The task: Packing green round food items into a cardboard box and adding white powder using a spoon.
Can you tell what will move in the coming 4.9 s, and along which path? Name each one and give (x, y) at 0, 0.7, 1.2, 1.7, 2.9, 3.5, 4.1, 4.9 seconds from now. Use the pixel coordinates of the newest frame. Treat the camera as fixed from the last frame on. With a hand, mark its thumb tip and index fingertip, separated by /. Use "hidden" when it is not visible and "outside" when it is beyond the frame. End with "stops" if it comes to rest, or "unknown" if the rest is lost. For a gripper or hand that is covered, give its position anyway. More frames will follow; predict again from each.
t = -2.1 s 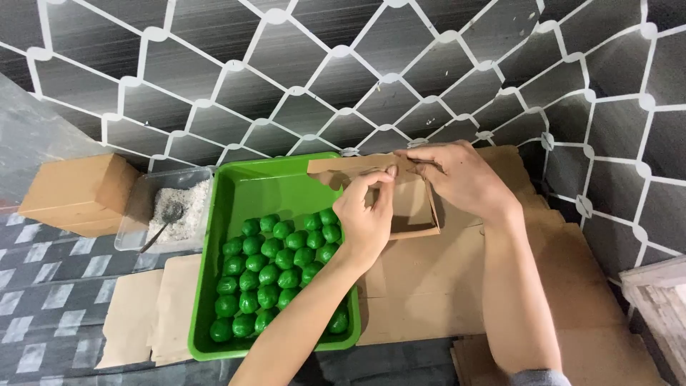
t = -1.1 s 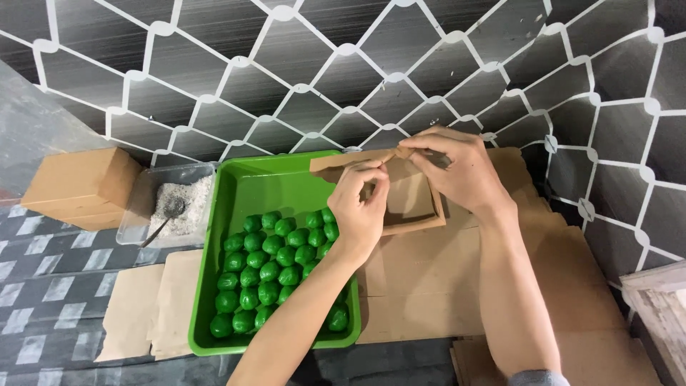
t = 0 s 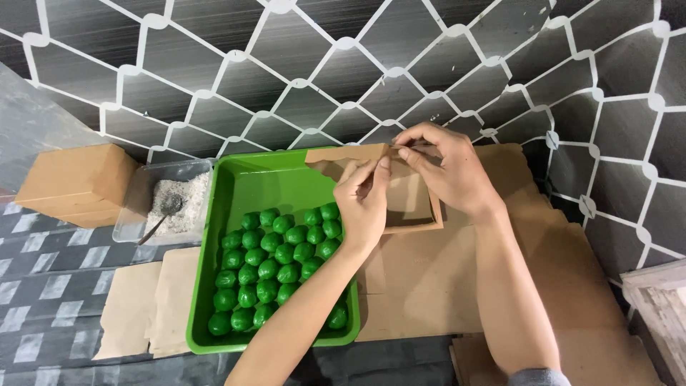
left hand: (386, 163)/(389, 164) (387, 165)/(392, 164) (392, 162)/(390, 159) (392, 161)/(395, 158) (401, 164)/(396, 160) (408, 174)/(412, 156) (360, 168)/(344, 128) (379, 184)/(352, 153)
right hand: (403, 150)/(395, 145) (399, 154)/(397, 150) (395, 158)/(399, 154) (404, 157)/(405, 153) (413, 163)/(410, 163) (418, 160)/(414, 141) (450, 154)/(428, 130) (451, 156)/(448, 115)

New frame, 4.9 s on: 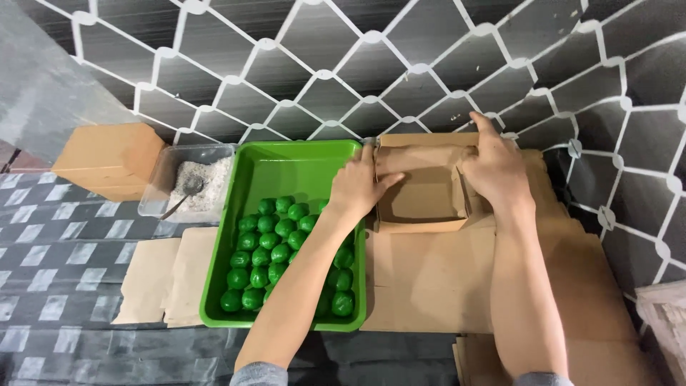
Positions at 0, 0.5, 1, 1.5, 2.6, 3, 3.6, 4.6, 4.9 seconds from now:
glossy brown paper liner: (193, 274) (193, 274) (189, 273) (178, 259) (440, 196) (422, 193) (414, 197) (408, 204) (410, 206)
left hand: (398, 181)/(372, 148) (255, 225)/(251, 222) (181, 276)/(174, 259) (164, 281)/(164, 271) (380, 193)/(381, 184) (383, 200)/(384, 196) stops
right hand: (472, 157)/(472, 117) (459, 156)/(462, 120) (459, 159)/(462, 123) (463, 161)/(463, 123) (461, 182)/(445, 185) (456, 184)/(444, 181) (445, 187)/(437, 190) (419, 204)/(413, 196) (411, 206)/(397, 204)

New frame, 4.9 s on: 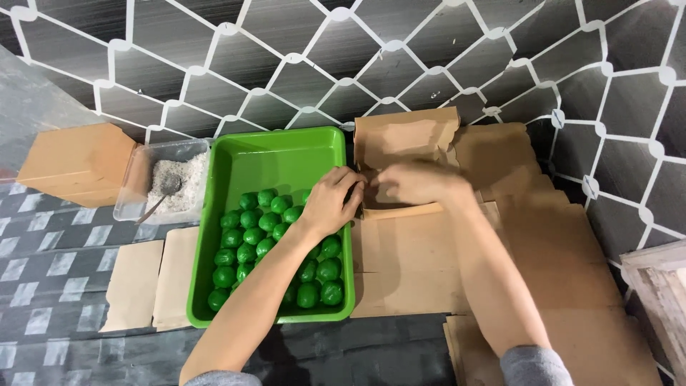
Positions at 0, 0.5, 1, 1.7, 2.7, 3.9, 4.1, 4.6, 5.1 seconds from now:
green round food ball: (249, 202) (249, 202) (249, 202) (245, 202) (325, 171) (371, 179) stops
left hand: (361, 184)/(364, 182) (363, 186)/(365, 185) (360, 181)/(364, 171) (239, 191)/(250, 184) (324, 185)/(320, 158) (360, 189)/(354, 173) (361, 190)/(354, 173) (342, 184)/(345, 175) (268, 189)/(252, 193)
right hand: (392, 190)/(379, 189) (407, 184)/(395, 178) (389, 197)/(389, 188) (431, 184)/(416, 144) (370, 193)/(344, 161) (390, 188)/(392, 177) (390, 186)/(391, 177) (391, 184)/(389, 173) (410, 181)/(400, 146)

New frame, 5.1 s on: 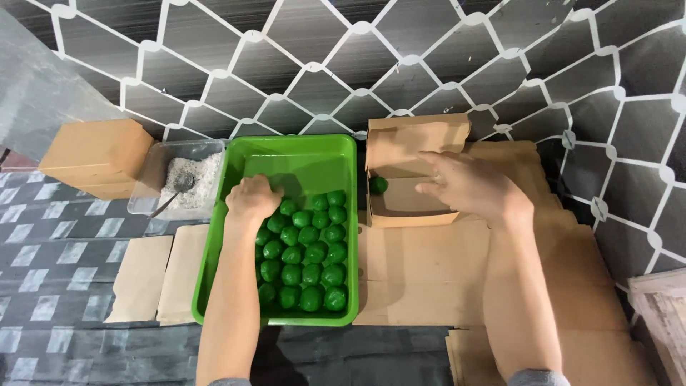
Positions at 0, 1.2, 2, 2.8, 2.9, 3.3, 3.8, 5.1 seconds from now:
green round food ball: (273, 199) (396, 194) (408, 182) (400, 184) stops
green round food ball: (337, 198) (337, 198) hidden hidden hidden hidden hidden (357, 185)
left hand: (281, 191)/(265, 194) (389, 212)/(386, 200) (379, 199)/(372, 180) (378, 200)/(373, 177) (378, 200)/(373, 177) (376, 200)/(372, 176) (372, 193)/(370, 176) (362, 202)/(352, 176)
right hand: (424, 190)/(416, 156) (395, 201)/(379, 186) (415, 186)/(403, 172) (412, 193)/(419, 187) (409, 193)/(416, 188) (416, 190)/(418, 190) (419, 184)/(409, 177) (401, 197)/(374, 164)

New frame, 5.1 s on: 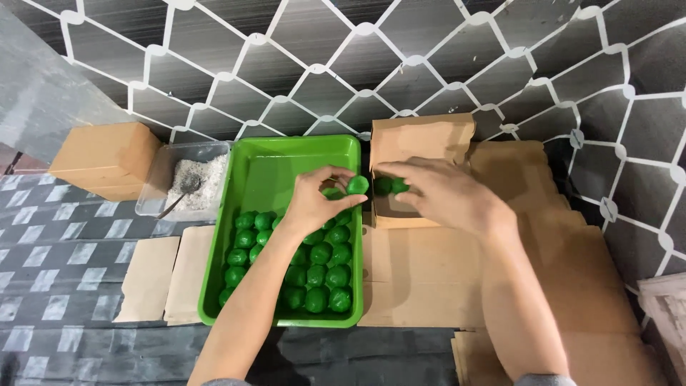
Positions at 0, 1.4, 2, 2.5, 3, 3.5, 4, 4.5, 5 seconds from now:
green round food ball: (358, 186) (419, 188) (415, 183) stops
green round food ball: (324, 203) (324, 203) (324, 203) (324, 203) (324, 203) (324, 196) (354, 185) (419, 170) (427, 191)
left hand: (363, 202)/(353, 177) (380, 215)/(376, 200) (378, 214)/(377, 203) (332, 176)/(340, 173) (307, 179)/(309, 168) (327, 211)/(331, 183) (365, 200)/(350, 162) (374, 201)/(377, 180) (374, 203)/(378, 192)
right hand: (401, 198)/(374, 164) (438, 188)/(434, 185) (433, 186)/(432, 184) (443, 158)/(442, 173) (457, 204)/(445, 199) (448, 186)/(444, 171) (373, 190)/(348, 175) (429, 181)/(405, 173) (436, 196)/(434, 186)

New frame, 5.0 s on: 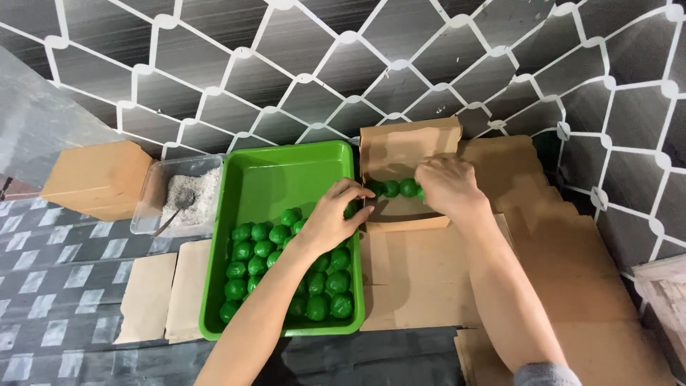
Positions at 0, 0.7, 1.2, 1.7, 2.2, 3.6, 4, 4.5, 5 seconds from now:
green round food ball: (290, 217) (290, 217) (290, 217) (290, 217) (290, 217) (359, 194) (385, 204) (382, 204) (383, 210)
left hand: (370, 208)/(374, 197) (369, 211)/(371, 200) (371, 209)/(374, 199) (371, 210)/(373, 200) (359, 197)/(363, 191) (350, 204)/(346, 182) (365, 211)/(362, 196) stops
right hand: (432, 197)/(429, 187) (442, 191)/(433, 196) (430, 191)/(421, 197) (428, 193)/(427, 206) (444, 170)/(431, 166) (366, 210)/(351, 188) (395, 207)/(383, 196) (392, 204)/(381, 192) (383, 208)/(383, 204)

